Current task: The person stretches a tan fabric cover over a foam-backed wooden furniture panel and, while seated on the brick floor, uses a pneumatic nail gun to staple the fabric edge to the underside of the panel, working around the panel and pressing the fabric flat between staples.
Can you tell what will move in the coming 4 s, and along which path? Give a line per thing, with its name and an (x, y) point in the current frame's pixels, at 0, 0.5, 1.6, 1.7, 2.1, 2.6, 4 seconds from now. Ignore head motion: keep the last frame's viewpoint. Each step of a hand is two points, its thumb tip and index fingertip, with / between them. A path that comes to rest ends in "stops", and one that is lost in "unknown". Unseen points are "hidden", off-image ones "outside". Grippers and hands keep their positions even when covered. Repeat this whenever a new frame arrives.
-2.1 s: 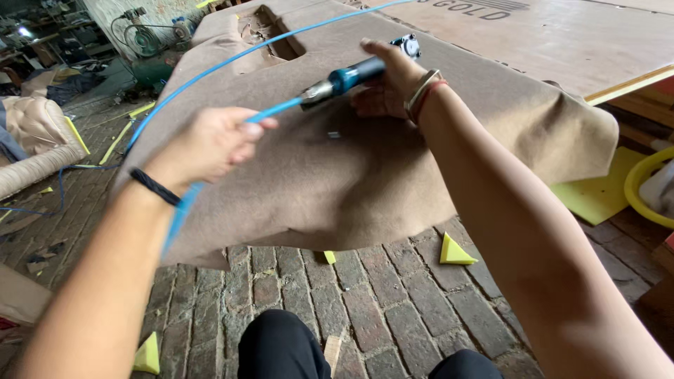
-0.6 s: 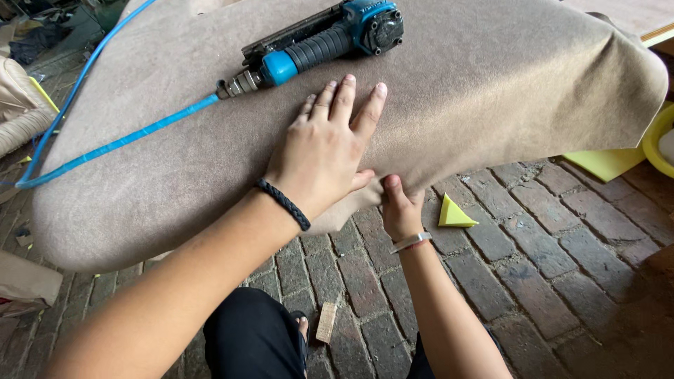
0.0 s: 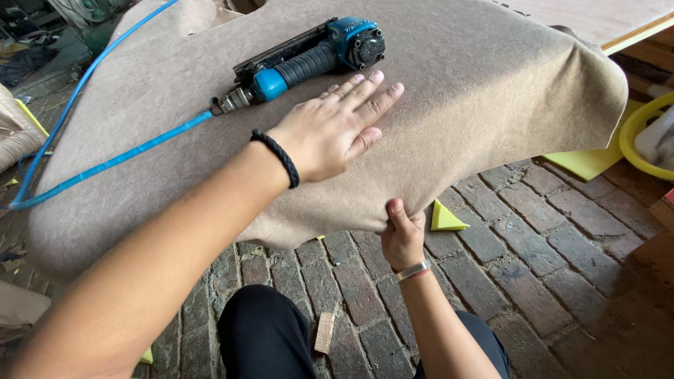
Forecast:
blue pneumatic staple gun with air hose: (309, 61) (309, 61) (326, 52) (364, 49) (456, 248) (374, 234) (317, 268)
tan fabric cover: (305, 105) (298, 110) (279, 106) (273, 109) (286, 104) (289, 104) (298, 95)
left hand: (380, 136)/(401, 90) (378, 217)/(360, 179) (372, 137)/(370, 137) (370, 135)/(369, 136) (357, 133)/(356, 126) (365, 131)/(358, 122) (299, 165)/(292, 153)
right hand: (399, 201)/(391, 189) (364, 147)/(364, 152) (314, 44)/(310, 44) (364, 60)/(371, 38) (485, 229)/(455, 224) (393, 210)/(373, 205) (337, 245)/(313, 240)

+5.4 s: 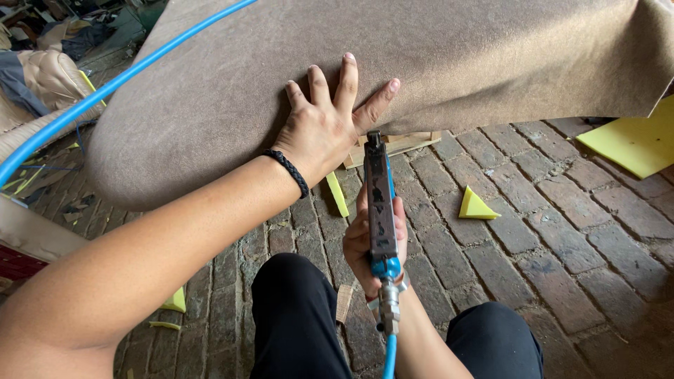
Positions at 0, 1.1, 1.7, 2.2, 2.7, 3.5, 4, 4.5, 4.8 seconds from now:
blue pneumatic staple gun with air hose: (380, 211) (322, 181) (329, 196) (325, 242) (306, 222) (274, 238) (312, 236) outside outside
tan fabric cover: (342, 53) (327, 65) (334, 58) (312, 68) (322, 55) (320, 69) (324, 50) stops
left hand: (353, 125)/(390, 79) (269, 145)/(280, 94) (307, 160)/(336, 133) (293, 154)/(324, 135) (280, 144)/(322, 134) (230, 155)/(247, 140) (213, 165)/(219, 108) (369, 105)/(384, 49) (558, 82)/(570, 29)
right hand: (399, 195)/(371, 174) (297, 175)/(301, 168) (322, 190)/(319, 190) (349, 238)/(344, 264) (329, 211)/(323, 235) (294, 232)/(296, 261) (336, 228)/(315, 215) outside outside

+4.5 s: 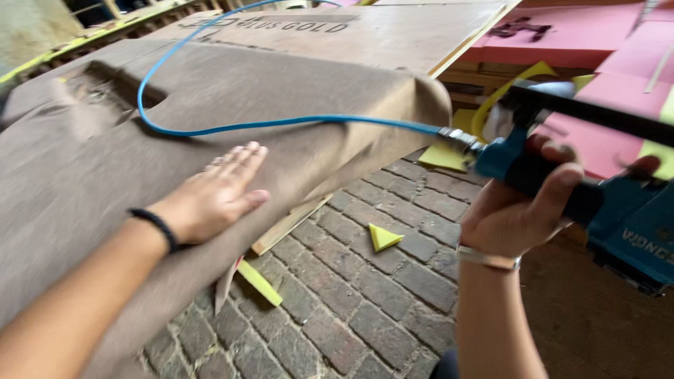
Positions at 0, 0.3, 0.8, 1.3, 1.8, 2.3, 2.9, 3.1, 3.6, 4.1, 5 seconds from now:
blue pneumatic staple gun with air hose: (584, 184) (563, 55) (553, 132) (509, 100) (496, 128) (467, 127) (459, 131) (453, 109) (448, 98) (453, 91) (408, 41)
tan fabric cover: (190, 158) (190, 158) (209, 176) (222, 186) (231, 231) (235, 244) (236, 244) (243, 242) (238, 233) (237, 228) (221, 199)
left hand: (264, 192)/(258, 148) (381, 138)/(372, 106) (417, 118)/(415, 117) (422, 116)/(424, 116) (413, 130)/(414, 144) (411, 134)/(417, 151) (411, 145)/(415, 157) (416, 143)/(418, 154) (425, 137)/(427, 146) (426, 134)/(433, 148) (401, 110)/(405, 106)
right hand: (574, 178)/(555, 157) (559, 72)/(544, 45) (544, 154)/(554, 144) (501, 115)/(500, 111) (495, 143)/(494, 143) (469, 137)/(467, 140) (455, 140)/(455, 143) (463, 123)/(460, 121) (460, 104)/(480, 105) (465, 97)/(484, 97) (430, 139)/(432, 118)

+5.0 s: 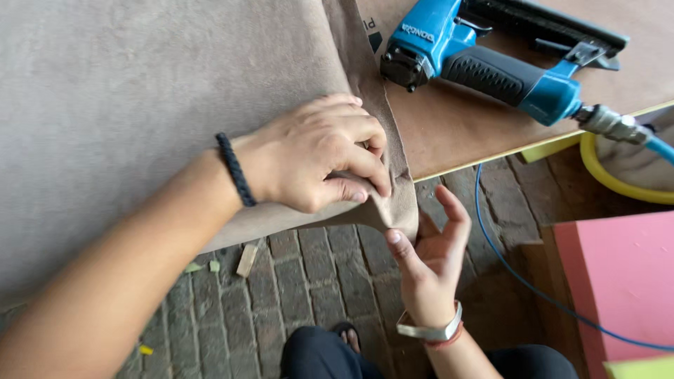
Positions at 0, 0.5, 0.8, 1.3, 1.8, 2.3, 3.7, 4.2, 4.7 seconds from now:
blue pneumatic staple gun with air hose: (493, 63) (493, 63) (493, 63) (493, 63) (493, 63) (493, 63) (493, 63) (482, 9) (450, 264)
tan fabric cover: (168, 105) (189, 143) (176, 114) (163, 113) (164, 156) (166, 139) (150, 98) (134, 84) (144, 75)
left hand: (363, 200)/(378, 195) (372, 192)/(375, 173) (374, 178)/(381, 127) (377, 168)/(381, 117) (365, 200)/(370, 176) (374, 172)/(390, 137) (374, 147)/(367, 134) (374, 128)/(380, 137) (365, 107)/(371, 113)
right hand: (399, 233)/(440, 197) (364, 192)/(386, 184) (367, 180)/(376, 178) (374, 170)/(377, 169) (349, 214)/(394, 195) (366, 180)/(374, 169) (368, 133)/(367, 122) (439, 38)/outside (455, 263)/(439, 254)

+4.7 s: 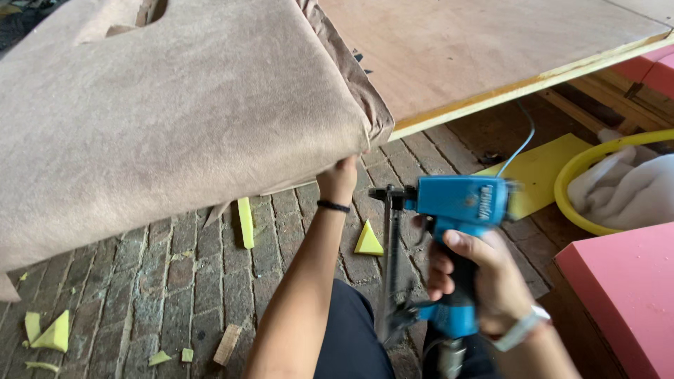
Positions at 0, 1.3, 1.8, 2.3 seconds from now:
blue pneumatic staple gun with air hose: (444, 247) (381, 247) (428, 104) (231, 68)
tan fabric cover: (179, 111) (154, 124) (139, 123) (128, 125)
left hand: (353, 145)/(358, 151) (311, 168)/(314, 160) (313, 186)/(319, 189) (328, 188)/(332, 193)
right hand: (448, 237)/(433, 240) (404, 221)/(410, 256) (405, 122)/(397, 97) (242, 120)/(206, 64)

